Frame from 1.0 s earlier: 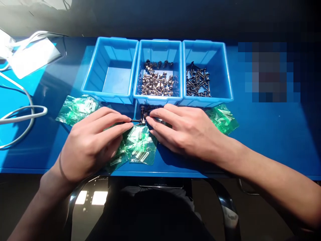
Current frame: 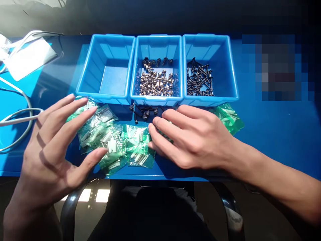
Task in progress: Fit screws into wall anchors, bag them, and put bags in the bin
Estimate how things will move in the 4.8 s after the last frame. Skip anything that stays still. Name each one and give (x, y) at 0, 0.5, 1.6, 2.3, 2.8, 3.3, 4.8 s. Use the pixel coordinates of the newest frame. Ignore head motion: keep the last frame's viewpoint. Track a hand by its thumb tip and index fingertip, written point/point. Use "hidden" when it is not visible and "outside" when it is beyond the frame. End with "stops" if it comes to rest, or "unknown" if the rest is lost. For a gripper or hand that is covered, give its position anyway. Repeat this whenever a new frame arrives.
green bag of wall anchors: (139, 147) (136, 140) (146, 150) stops
left hand: (105, 142)/(101, 112) (100, 145)/(87, 114) (128, 163)/(111, 125) (132, 95)/(140, 74) (137, 102)/(141, 87) (148, 101)/(151, 104) (143, 124)/(152, 109)
right hand: (154, 145)/(153, 129) (145, 168)/(134, 150) (162, 129)/(159, 126) (166, 133)/(157, 116) unknown

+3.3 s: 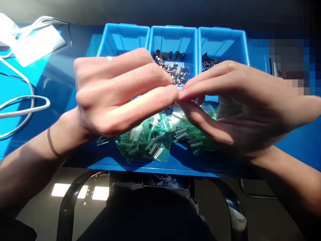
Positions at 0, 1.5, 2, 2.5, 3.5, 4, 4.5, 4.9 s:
left hand: (173, 82)/(166, 93) (159, 111)/(171, 96) (156, 85)/(157, 42) (141, 83)/(140, 81) (139, 82)/(138, 80) (137, 80)/(136, 78) (145, 80)/(144, 73) (145, 83)/(147, 76)
right hand: (171, 122)/(167, 103) (182, 111)/(170, 97) unknown

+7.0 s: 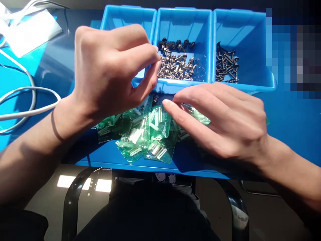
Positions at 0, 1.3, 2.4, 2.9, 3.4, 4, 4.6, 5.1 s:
long black screw: hidden (190, 82) (187, 86) (190, 90) hidden hidden hidden hidden
left hand: (152, 75)/(149, 69) (166, 107)/(188, 60) (167, 120)/(191, 59) (151, 113)/(199, 75) (147, 88)/(168, 55) (149, 89)/(167, 60) (148, 90)/(164, 57) (161, 103)/(163, 46)
right hand: (178, 116)/(169, 107) (200, 86)/(196, 82) (181, 129)/(171, 91) (198, 100)/(186, 89) unknown

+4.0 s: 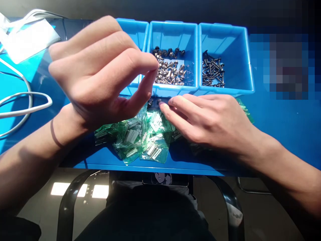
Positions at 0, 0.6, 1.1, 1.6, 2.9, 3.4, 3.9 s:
long black screw: hidden hidden (172, 96) (172, 93) (175, 85) (175, 90) (175, 88)
left hand: (142, 91)/(156, 64) (141, 92)/(154, 62) (153, 103)/(154, 52) (151, 110)/(161, 56) (161, 109)/(168, 77) (149, 110)/(163, 83) (159, 118)/(162, 69)
right hand: (180, 109)/(168, 107) (180, 108)/(176, 107) (169, 135)/(173, 105) unknown

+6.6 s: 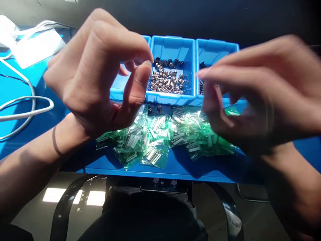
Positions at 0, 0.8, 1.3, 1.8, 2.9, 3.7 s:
empty blue plastic bin: (120, 80) (120, 80) (120, 80) (120, 80) (120, 80) (125, 60)
left hand: (147, 77)/(153, 62) (152, 89)/(154, 81) (153, 100)/(151, 93) (150, 101)/(160, 89) (145, 85)/(138, 84) (138, 65)/(129, 78)
right hand: (200, 99)/(198, 72) (180, 121)/(169, 111) unknown

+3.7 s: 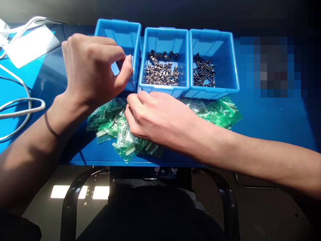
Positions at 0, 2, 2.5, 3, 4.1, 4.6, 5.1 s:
short silver screw: hidden (151, 102) (151, 102) (151, 102) (151, 102) (155, 101) (160, 101)
empty blue plastic bin: (118, 54) hidden (118, 42) (122, 39) stops

